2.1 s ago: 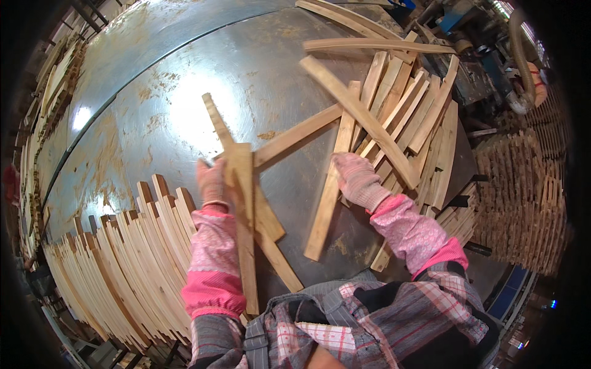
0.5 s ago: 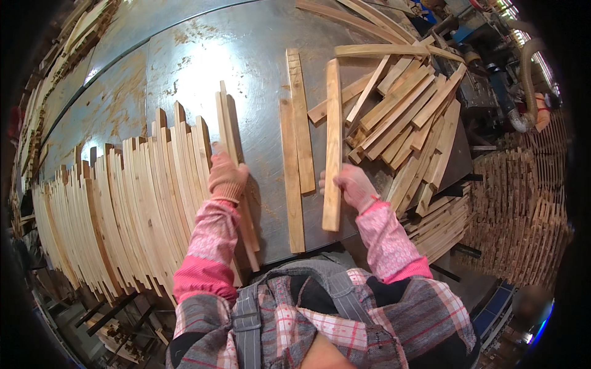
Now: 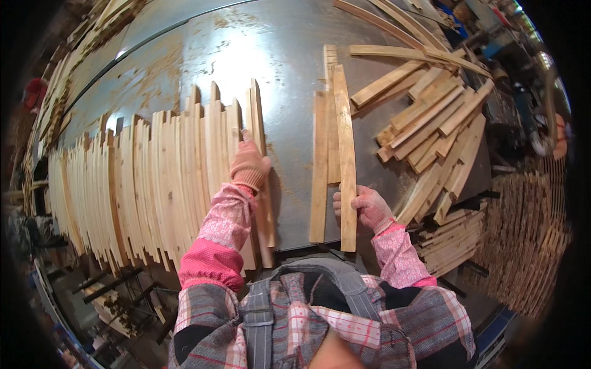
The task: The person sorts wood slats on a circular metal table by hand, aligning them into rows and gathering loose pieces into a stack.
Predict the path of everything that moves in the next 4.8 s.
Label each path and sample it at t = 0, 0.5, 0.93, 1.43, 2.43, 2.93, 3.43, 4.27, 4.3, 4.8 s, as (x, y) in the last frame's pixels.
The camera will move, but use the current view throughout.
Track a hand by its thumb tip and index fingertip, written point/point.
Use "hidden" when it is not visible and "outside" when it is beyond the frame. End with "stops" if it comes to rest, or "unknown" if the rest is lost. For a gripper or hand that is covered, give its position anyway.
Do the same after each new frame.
curved wood slat: (345, 157) (295, 157) (296, 157) (356, 138) hidden hidden hidden hidden hidden hidden
long pale wood slat: (262, 164) (288, 169) (267, 180) hidden hidden hidden hidden hidden hidden hidden
pale wood slat: (256, 177) (247, 157) hidden hidden hidden hidden hidden hidden hidden hidden
wide wood slat: (331, 113) (331, 113) (331, 113) (331, 113) (329, 116) (321, 129) (322, 145) hidden hidden hidden
tan wood slat: (319, 168) (319, 168) (319, 168) (319, 168) (333, 170) (342, 195) (296, 191) (267, 168) (262, 163) (290, 126)
left hand: (263, 158)/(240, 131) (292, 142)/(289, 150) (265, 158)/(250, 148) (247, 162)/(246, 148) (325, 151)/(299, 132) (329, 154)/(317, 149) (275, 138)/(288, 142) (246, 112)/(262, 113) (239, 113)/(257, 112) (263, 103)/(274, 106)
right hand: (355, 204)/(340, 192) (300, 201)/(296, 192) (320, 198)/(300, 195) (359, 200)/(357, 188) (451, 226)/(453, 229) (333, 173)/(325, 166) (342, 178)/(333, 181) (278, 243)/(282, 234) (266, 246)/(269, 237) (288, 201)/(286, 192)

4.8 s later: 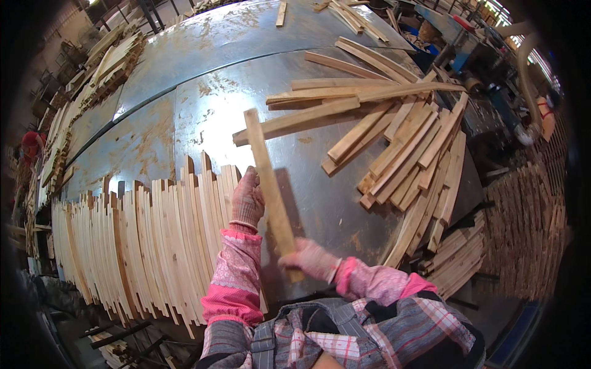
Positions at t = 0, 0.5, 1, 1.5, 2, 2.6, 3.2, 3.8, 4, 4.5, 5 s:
tan wood slat: (272, 194) (342, 78) (314, 69) (359, 95) (323, 122) (279, 177) (269, 199) (280, 193) (279, 198) (267, 213) (285, 222)
curved pale wood slat: (295, 121) (294, 125) (284, 118) (291, 108) (264, 151) (275, 183) (265, 202) (277, 192) (275, 198) (262, 213) (281, 220)
curved wood slat: hidden hidden hidden hidden (366, 105) (347, 120) (273, 120) (288, 189) (286, 197) (275, 214) (294, 222)
yellow-edged wood slat: hidden hidden hidden hidden hidden hidden hidden (365, 145) (365, 145) (356, 178) (335, 229)
left hand: (249, 171)/(260, 171) (262, 148)/(258, 131) (233, 117)/(234, 117) (244, 147)/(244, 149) (263, 182)/(275, 171) (292, 199)/(265, 193) (281, 219)/(259, 216) (281, 218)/(253, 204) (287, 223)/(256, 208) (278, 231)/(250, 222) (300, 235)/(275, 221)
right hand: (281, 258)/(279, 250) (348, 90)/(347, 83) (342, 104)/(346, 103) (367, 101)/(369, 89) (328, 136)/(323, 139) (311, 141)/(314, 137) (301, 133)/(298, 127) (283, 210)/(284, 200) (322, 170)/(334, 155) (343, 199)/(361, 178) (339, 244)/(338, 219)

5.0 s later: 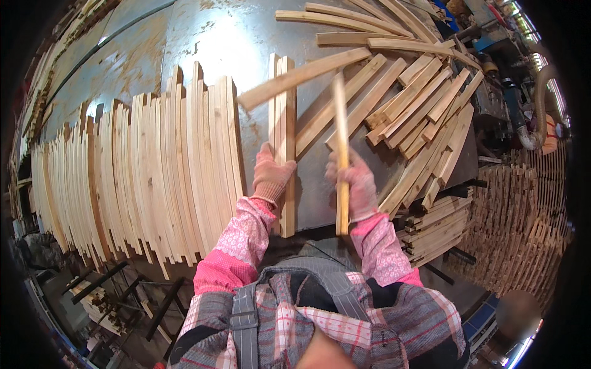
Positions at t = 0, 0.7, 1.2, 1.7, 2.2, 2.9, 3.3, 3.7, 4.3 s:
tan wood slat: (280, 143) (264, 147) (265, 144) (264, 157) hidden hidden hidden hidden hidden
curved pale wood slat: (273, 143) (257, 148) (259, 143) (258, 157) hidden hidden hidden hidden hidden
curved wood slat: (288, 146) (271, 146) (274, 142) (271, 157) hidden hidden hidden hidden hidden
yellow-edged wood slat: (342, 154) (289, 156) (279, 151) (277, 165) (285, 172) (290, 168) stops
long curved wood slat: (303, 75) (303, 75) (336, 35) (286, 159) (276, 189) hidden hidden hidden hidden
wide curved wood slat: (332, 101) (332, 101) (332, 101) (332, 101) (336, 105) (293, 167) (290, 170) (328, 167) (282, 159)
left hand: (293, 162)/(266, 145) (294, 176)/(249, 154) (283, 179)/(248, 160) (281, 162)/(242, 154) (295, 153)/(252, 129) (274, 144)/(254, 140) (272, 144)/(253, 141) (277, 147)/(248, 136) (285, 147)/(252, 136)
right hand: (340, 175)/(340, 148) (331, 96)/(334, 79) (314, 51)/(323, 55) (276, 176)/(288, 171) (311, 111)/(311, 102) (291, 184)/(304, 174) (290, 179)/(294, 177) (326, 171)/(337, 168) (280, 177)/(289, 169)

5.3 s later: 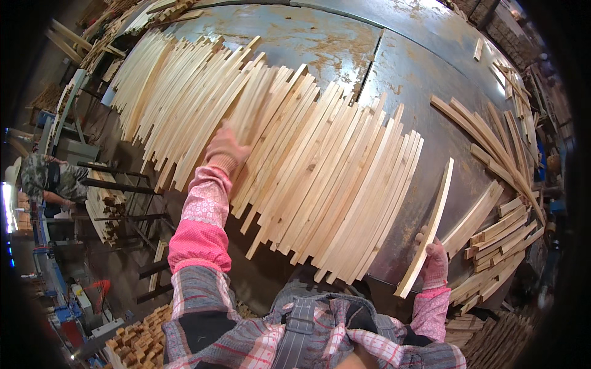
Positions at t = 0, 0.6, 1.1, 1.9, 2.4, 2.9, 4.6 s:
yellow-edged wood slat: (428, 229) (345, 158) (181, 139) (220, 122) hidden hidden hidden
pale wood slat: (469, 220) (469, 220) (469, 220) (384, 203) hidden hidden hidden
pale wood slat: (477, 221) (477, 221) (477, 221) (477, 221) (404, 206) hidden hidden
curved wood slat: hidden hidden hidden (497, 221) (497, 221) (495, 244) (437, 215)
left hand: (245, 148)/(224, 125) (243, 147)/(226, 129) (176, 131)/(177, 131) (387, 210)/(400, 193) (393, 199)/(404, 176) (485, 209)/(486, 198) (429, 235)/(422, 227)
right hand: (430, 246)/(423, 228) (346, 185)/(350, 167) (411, 187)/(430, 190) (397, 245)/(408, 239) (386, 269)/(382, 260) (491, 254)/(488, 251) (411, 260)/(423, 236)

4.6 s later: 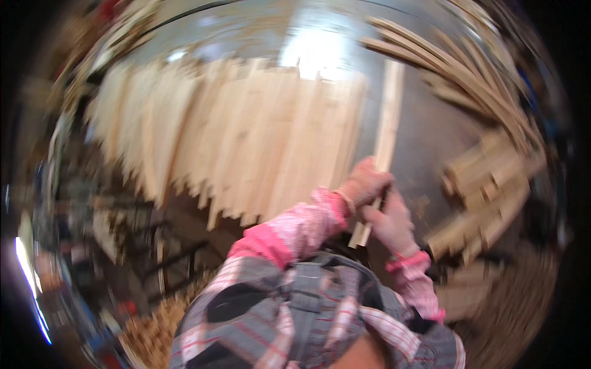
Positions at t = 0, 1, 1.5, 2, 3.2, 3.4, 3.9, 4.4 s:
curved wood slat: (381, 152) (159, 159) hidden hidden (161, 156) stops
bunch of wood slats: hidden hidden (484, 162) (487, 152) (426, 202) (410, 228) (375, 212) (384, 204)
bunch of curved wood slats: hidden hidden (492, 178) (489, 169) (472, 211) (484, 225) (495, 243) (421, 196)
left hand: (381, 177)/(374, 171) (154, 165)/(155, 166) (224, 91)/(226, 79) (457, 167)/(453, 156) (368, 234)/(367, 216) (364, 248)/(363, 240) (330, 249)/(333, 231) (368, 234)/(368, 225)
right hand: (363, 207)/(375, 179) (309, 169)/(323, 153) (462, 201)/(458, 206) (446, 193)/(441, 190) (447, 227)/(443, 226) (476, 243)/(469, 233) (437, 279)/(448, 273) (392, 258)/(412, 249)

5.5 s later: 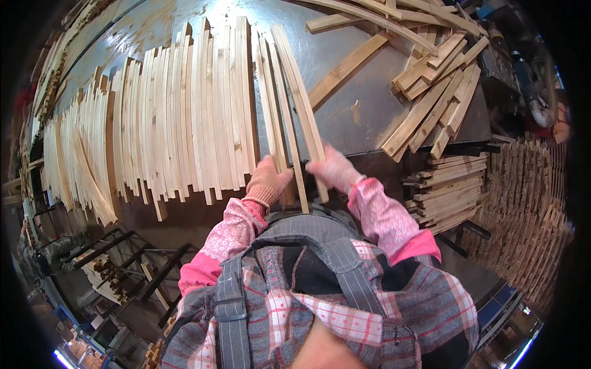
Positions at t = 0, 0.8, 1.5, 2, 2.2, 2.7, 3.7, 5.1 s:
bunch of wood slats: (275, 120) (254, 100) (250, 98) (250, 98) (250, 98) hidden hidden hidden
bunch of curved wood slats: (302, 111) (278, 99) (274, 99) (270, 102) (270, 102) hidden hidden hidden
yellow-edged wood slat: (344, 73) (343, 62) (354, 67) (287, 103) (287, 106) (287, 106) hidden (282, 104)
long pale wood slat: hidden hidden hidden hidden (282, 106) (271, 122) (222, 104) (94, 160)
left hand: (293, 171)/(277, 164) (295, 131)/(270, 118) (289, 129)/(274, 102) (278, 215)/(276, 218) (282, 201)/(285, 203) (283, 210)/(286, 207) (195, 166)/(172, 146) (236, 207)/(232, 221)
right hand: (304, 164)/(303, 144) (319, 75)/(345, 75) (338, 73)/(352, 71) (293, 108)/(300, 104) (277, 45)/(278, 40) (251, 26)/(255, 31) (214, 105)/(202, 105) (284, 109)/(296, 104)

